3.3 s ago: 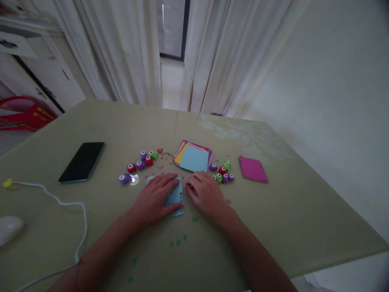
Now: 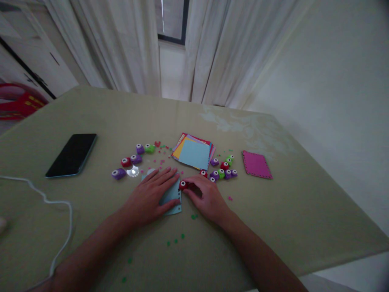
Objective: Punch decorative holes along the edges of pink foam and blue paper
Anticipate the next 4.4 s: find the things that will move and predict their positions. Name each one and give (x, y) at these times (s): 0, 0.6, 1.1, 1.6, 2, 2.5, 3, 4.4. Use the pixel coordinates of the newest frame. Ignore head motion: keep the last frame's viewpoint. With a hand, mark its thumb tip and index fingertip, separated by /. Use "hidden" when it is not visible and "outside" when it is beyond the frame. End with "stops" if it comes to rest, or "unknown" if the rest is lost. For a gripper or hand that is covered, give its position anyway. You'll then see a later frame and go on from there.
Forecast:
red craft punch: (183, 185) (180, 186) (180, 186) (181, 186) (181, 186) (180, 186) (178, 187) (201, 173)
right hand: (184, 190)/(181, 182) (182, 190)/(179, 184) (182, 189)/(179, 184) (191, 178)/(197, 192) (173, 163)/(183, 184) (167, 169)/(178, 188) (173, 167)/(180, 186) (156, 159)/(155, 152)

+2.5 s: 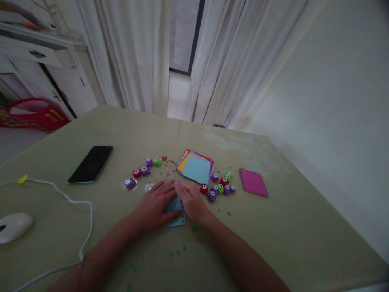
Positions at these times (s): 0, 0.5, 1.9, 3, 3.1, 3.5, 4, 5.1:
red craft punch: (183, 198) (182, 198) (202, 186) stops
green craft punch: (157, 162) (157, 162) (157, 162) (191, 195) (191, 195) (191, 194) (189, 193) (187, 194)
right hand: (175, 180)/(182, 199) (180, 178)/(184, 197) (164, 171)/(163, 165) (191, 199)/(190, 193) (191, 198)/(190, 192) (191, 197)/(190, 191) stops

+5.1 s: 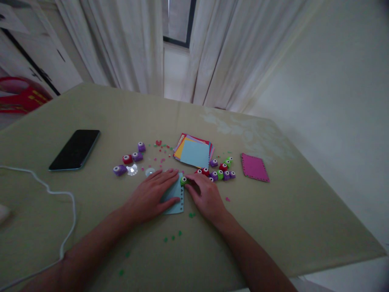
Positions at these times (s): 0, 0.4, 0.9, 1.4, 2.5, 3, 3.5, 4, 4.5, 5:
green craft punch: (184, 181) (183, 181) (183, 183) (183, 181) hidden hidden (184, 182) (196, 176) (198, 176) hidden
purple craft punch: (137, 157) (137, 157) (137, 157) (137, 157) (137, 157) (137, 157) (137, 157) (137, 157) (137, 157) (188, 170)
right hand: (186, 185)/(184, 178) (186, 185)/(182, 178) (186, 185)/(182, 180) (185, 185)/(182, 178) (173, 162)/(181, 181) (173, 162)/(179, 180) (185, 164)/(190, 182) (189, 176)/(192, 175) (139, 165)/(139, 155) (183, 173)/(183, 167)

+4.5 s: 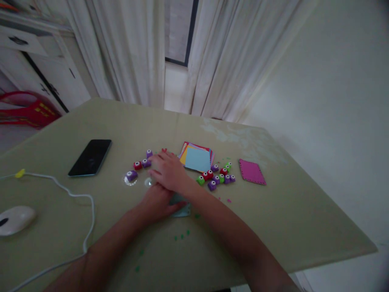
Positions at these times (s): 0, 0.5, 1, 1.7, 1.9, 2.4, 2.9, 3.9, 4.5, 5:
purple craft punch: (146, 163) (192, 175) (196, 182) (193, 182) (193, 182) (192, 183) (191, 184) stops
right hand: (149, 170)/(149, 162) (188, 177)/(188, 171) (196, 185)/(192, 177) (193, 186)/(192, 180) (193, 186)/(192, 180) (193, 187)/(191, 181) (192, 187)/(189, 181) (192, 187)/(187, 182) (201, 171)/(203, 185) (180, 166)/(187, 182)

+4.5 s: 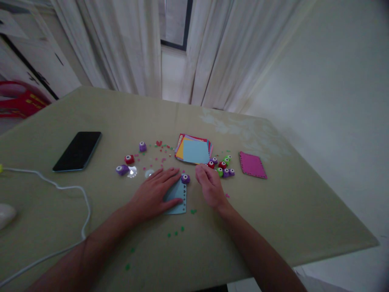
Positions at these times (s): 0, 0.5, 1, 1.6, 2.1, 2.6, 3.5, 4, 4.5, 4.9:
red craft punch: (129, 159) (129, 159) (129, 159) (129, 159) (129, 159) (129, 159) (189, 175) (191, 181) stops
right hand: (196, 165)/(199, 180) (174, 160)/(182, 176) (174, 160)/(181, 176) (189, 157)/(190, 175) (193, 173)/(191, 173) (136, 170)/(135, 163) (189, 180)/(183, 172) (192, 186)/(185, 177) (190, 184)/(190, 180) (188, 185)/(189, 182)

